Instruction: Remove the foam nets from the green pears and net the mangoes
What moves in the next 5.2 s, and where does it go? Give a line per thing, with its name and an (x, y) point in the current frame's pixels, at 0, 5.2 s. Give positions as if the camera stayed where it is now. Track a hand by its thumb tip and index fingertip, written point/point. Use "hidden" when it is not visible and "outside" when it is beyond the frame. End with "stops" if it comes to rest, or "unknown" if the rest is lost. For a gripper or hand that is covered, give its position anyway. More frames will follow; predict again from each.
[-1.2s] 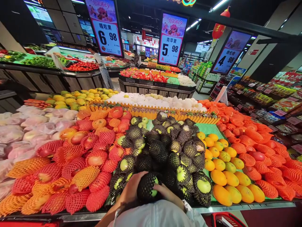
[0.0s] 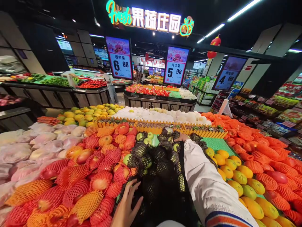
left hand: (139, 196)/(140, 183) outside/(146, 217)
right hand: (173, 138)/(178, 131) outside

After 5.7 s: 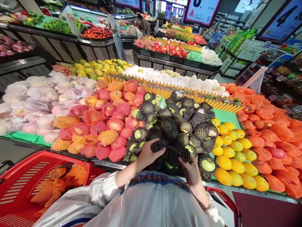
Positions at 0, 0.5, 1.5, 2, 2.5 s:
black foam net: (171, 150) (163, 153) (159, 146) (153, 161) (156, 141)
left hand: (164, 149)/(162, 144) (149, 131)/(146, 129) (148, 142)/(150, 146) (151, 167)/(148, 166) (147, 151)/(149, 148)
right hand: (178, 158)/(181, 156) (168, 159)/(167, 159) (164, 149)/(173, 155) (155, 152)/(162, 162) (164, 133)/(165, 137)

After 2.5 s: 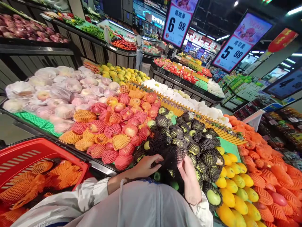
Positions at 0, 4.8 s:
black foam net: (172, 158) (155, 167)
left hand: (160, 167)/(162, 164) (155, 154)/(161, 158)
right hand: (181, 152)/(181, 156) (157, 179)/(164, 153)

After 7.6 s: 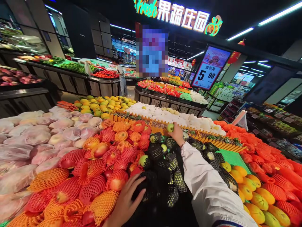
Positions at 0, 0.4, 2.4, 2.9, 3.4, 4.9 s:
bare green pear: (170, 127) (173, 193) outside hidden hidden hidden
black foam net sleeve: (144, 185) (139, 210) outside outside (165, 218) hidden
left hand: (142, 190)/(143, 180) (143, 211)/(141, 196) outside outside outside (171, 204)/(165, 188)
right hand: (169, 134)/(172, 125) (171, 209)/(170, 184) outside/(167, 217) unknown

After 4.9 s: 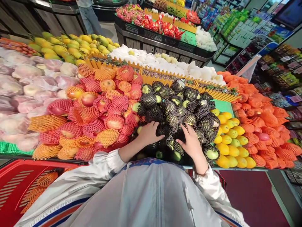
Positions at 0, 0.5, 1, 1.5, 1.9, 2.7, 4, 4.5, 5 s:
green pear in black foam net: (155, 116) (160, 128) (136, 114) (136, 119) (160, 134) (171, 108) (176, 88) (172, 86) (168, 84)
green pear half covered in black net: hidden hidden hidden (171, 118) (210, 122) (180, 137) stops
left hand: (163, 135)/(158, 126) (163, 135)/(158, 121) (145, 123)/(134, 107) (142, 128)/(134, 107) (158, 140)/(162, 123) (171, 117)/(169, 103) (171, 100)/(178, 91) (173, 93)/(175, 83) (184, 117)/(181, 108)
right hand: (177, 138)/(180, 124) (187, 147)/(193, 138) (181, 142)/(184, 132) (172, 126)/(174, 112) (199, 126)/(215, 117) (174, 141)/(184, 132) (175, 142)/(186, 135) stops

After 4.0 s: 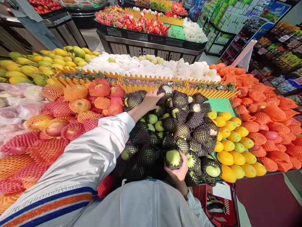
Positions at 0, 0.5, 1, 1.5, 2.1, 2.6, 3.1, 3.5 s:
green pear in black foam net: (161, 96) (157, 93) (153, 91) stops
green pear half covered in black net: (173, 158) (173, 158) (173, 158) (166, 160) hidden hidden hidden hidden
green pear in black foam net: (169, 124) (169, 124) (170, 124) (139, 120) (131, 145) (131, 137) hidden hidden
black-netted green pear: hidden hidden hidden hidden hidden hidden (198, 126) (216, 130)
left hand: (158, 110)/(164, 98) (159, 102)/(161, 89) (175, 129)/(171, 117) (142, 129)/(141, 113) (134, 149)/(128, 136) (138, 136)/(137, 129) (172, 122)/(182, 110) (174, 122)/(178, 109)
right hand: (167, 162)/(179, 152) (166, 162)/(179, 152) (167, 162)/(179, 152) (163, 168)/(168, 152) (178, 131)/(183, 121) (193, 113)/(193, 112) (192, 126)/(202, 121) (207, 127)/(212, 121)

